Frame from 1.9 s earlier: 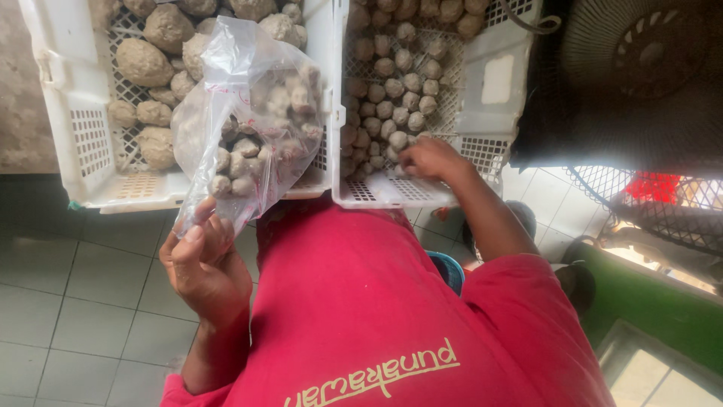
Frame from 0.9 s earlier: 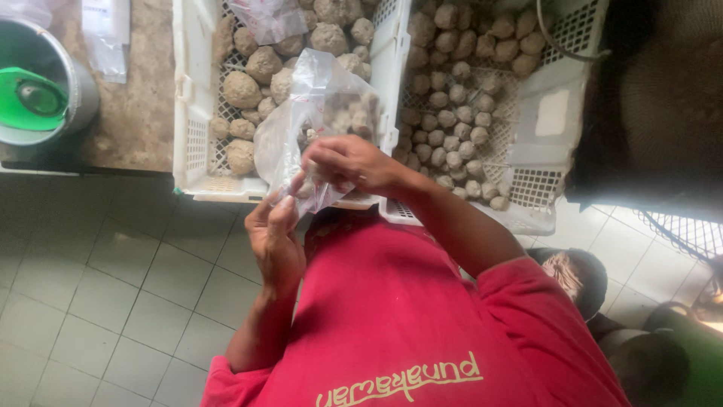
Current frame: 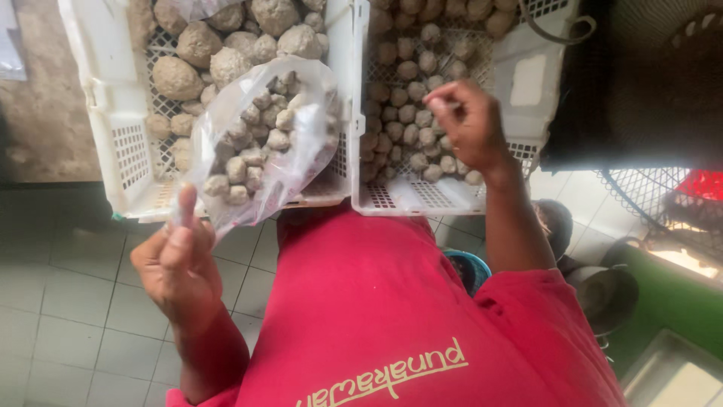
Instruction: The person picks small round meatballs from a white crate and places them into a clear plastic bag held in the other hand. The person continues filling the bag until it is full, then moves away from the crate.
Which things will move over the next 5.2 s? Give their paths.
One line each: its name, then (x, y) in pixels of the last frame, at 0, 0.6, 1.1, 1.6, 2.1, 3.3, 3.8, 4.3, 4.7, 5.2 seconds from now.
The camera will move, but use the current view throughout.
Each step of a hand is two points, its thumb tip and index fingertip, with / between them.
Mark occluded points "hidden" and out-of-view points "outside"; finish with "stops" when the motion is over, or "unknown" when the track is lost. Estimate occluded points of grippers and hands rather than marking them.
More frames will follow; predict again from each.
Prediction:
left hand: (195, 229)/(213, 209) (235, 247)/(217, 202) (238, 252)/(223, 194) (227, 260)/(216, 198) (237, 266)/(227, 206) (228, 261)/(216, 200) (245, 255)/(241, 199) (224, 262)/(235, 207) (231, 265)/(233, 212) (255, 268)/(248, 213)
right hand: (427, 106)/(423, 106) (393, 175)/(398, 169) (279, 139)/(263, 112) (380, 179)/(373, 164) (385, 176)/(378, 151) (369, 186)/(371, 180) (248, 156)/(235, 142) (368, 163)/(366, 156) (368, 153)/(367, 145) (380, 122)/(376, 128)

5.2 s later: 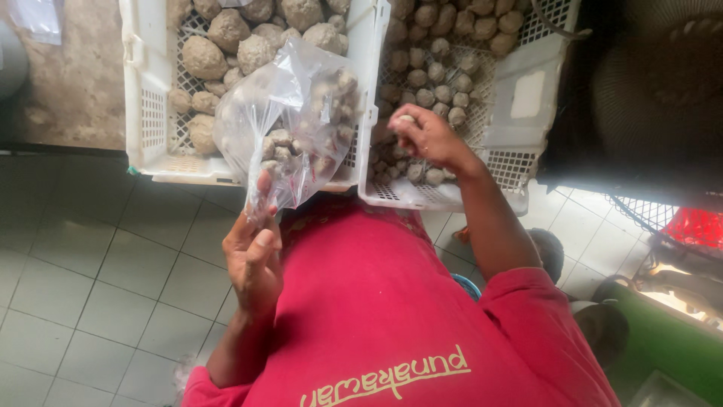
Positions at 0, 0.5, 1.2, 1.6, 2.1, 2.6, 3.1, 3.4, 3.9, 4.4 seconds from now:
clear plastic bag of meatballs: (287, 122) (286, 124) (290, 116) (288, 117) (286, 116) (288, 106) (284, 118) (288, 121) (283, 122) (291, 111)
handful of small meatballs: (406, 122) (386, 135) hidden hidden (387, 170) hidden hidden hidden hidden hidden
left hand: (265, 237)/(263, 186) (242, 238)/(246, 189) (245, 226)/(244, 171) (253, 228)/(249, 173) (254, 225)/(249, 170) (258, 223)/(255, 172) (246, 222)/(243, 170) (237, 224)/(239, 174) (235, 224)/(239, 174) (235, 215)/(238, 161)
right hand: (393, 120)/(388, 128) (384, 134)/(390, 148) (387, 189)/(387, 169) (384, 171)/(388, 168) (387, 182)/(395, 173) (276, 154)/(292, 161) (354, 143)/(353, 117) (351, 143)/(350, 127) (353, 99)/(343, 114) (375, 181)/(375, 174)

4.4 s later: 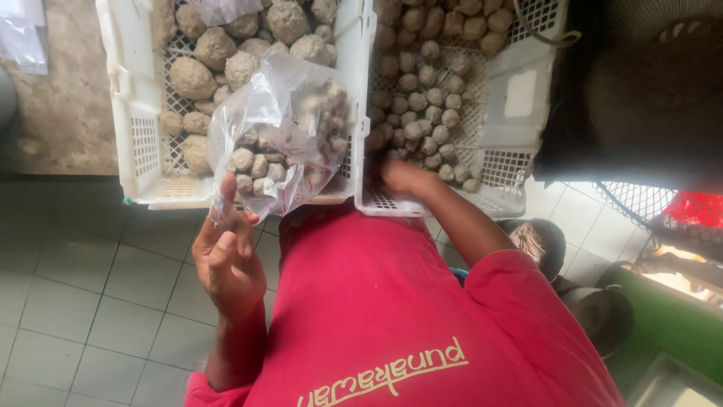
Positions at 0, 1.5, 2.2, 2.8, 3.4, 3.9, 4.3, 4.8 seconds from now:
left hand: (230, 239)/(230, 183) (225, 243)/(226, 188) (238, 236)/(236, 182) (221, 247)/(220, 193) (220, 246)/(222, 197) (219, 250)/(223, 200) stops
right hand: (371, 186)/(371, 178) (371, 194)/(372, 193) (289, 167)/(266, 153) (371, 178)/(371, 174) (384, 185)/(384, 170) (392, 167)/(392, 155) (379, 191)/(385, 188) (400, 122)/(397, 98)

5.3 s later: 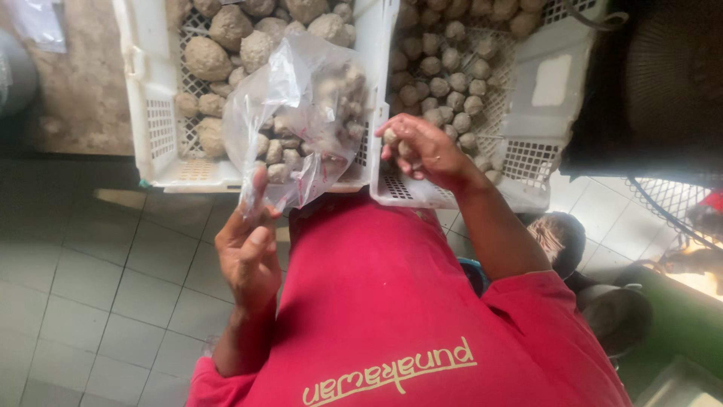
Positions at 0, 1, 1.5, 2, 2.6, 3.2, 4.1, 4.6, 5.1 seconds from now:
handful of small meatballs: (399, 145) (268, 152) (267, 141) hidden hidden hidden hidden hidden hidden
left hand: (262, 234)/(255, 181) (242, 225)/(237, 167) (231, 219)/(231, 159) (245, 225)/(241, 168) (247, 231)/(243, 176) (245, 233)/(243, 177) (235, 231)/(239, 175) (246, 233)/(243, 175) (130, 161)/(162, 125)
right hand: (396, 128)/(378, 139) (302, 141)/(280, 109) (405, 154)/(403, 143) (401, 158)/(400, 150) (394, 92)/(396, 93) (397, 137)/(405, 126) (374, 148)/(380, 141) (341, 162)/(335, 153) (389, 133)/(396, 117)

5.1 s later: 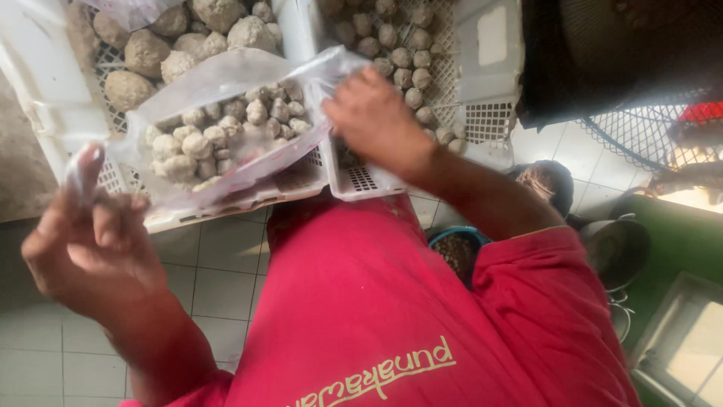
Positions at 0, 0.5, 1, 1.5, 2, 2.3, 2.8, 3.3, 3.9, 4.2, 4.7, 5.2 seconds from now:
clear plastic bag of meatballs: (226, 133) (217, 134) (254, 136) (234, 151) (225, 154) (232, 150) (241, 144) (184, 150) outside outside (216, 321) (194, 361)
left hand: (55, 218)/(84, 171) outside (208, 233)/(189, 144) (17, 251)/(59, 197) (56, 279)/(83, 221) (66, 291)/(85, 225) (131, 273)/(129, 204) (18, 294)/(73, 143) unknown
right hand: (335, 125)/(339, 106) (368, 170)/(397, 161) (283, 213)/(288, 207) (327, 248)/(333, 229) (455, 133)/(456, 124) (452, 129)/(454, 129) (440, 101)/(455, 90) (258, 173)/(264, 155) outside (357, 374)/(366, 360) (307, 322)/(310, 316) (244, 376)/(236, 387)

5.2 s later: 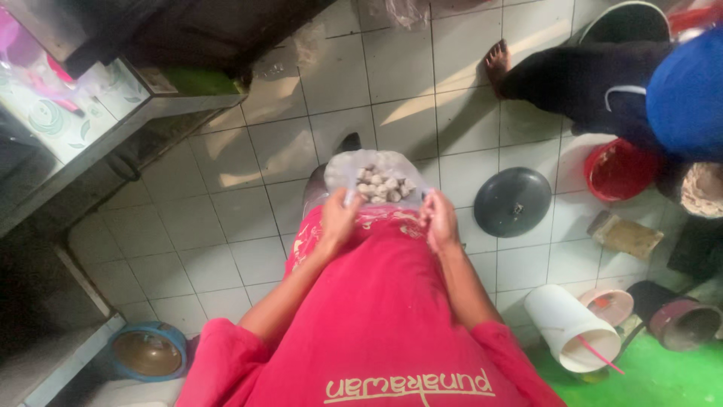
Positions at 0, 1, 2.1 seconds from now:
clear plastic bag of meatballs: (375, 183) (344, 221) (329, 121)
left hand: (360, 192)/(353, 197) (296, 208)/(300, 213) (297, 124)/(297, 133)
right hand: (431, 189)/(426, 202) (434, 224)/(411, 225) (377, 104)/(377, 111)

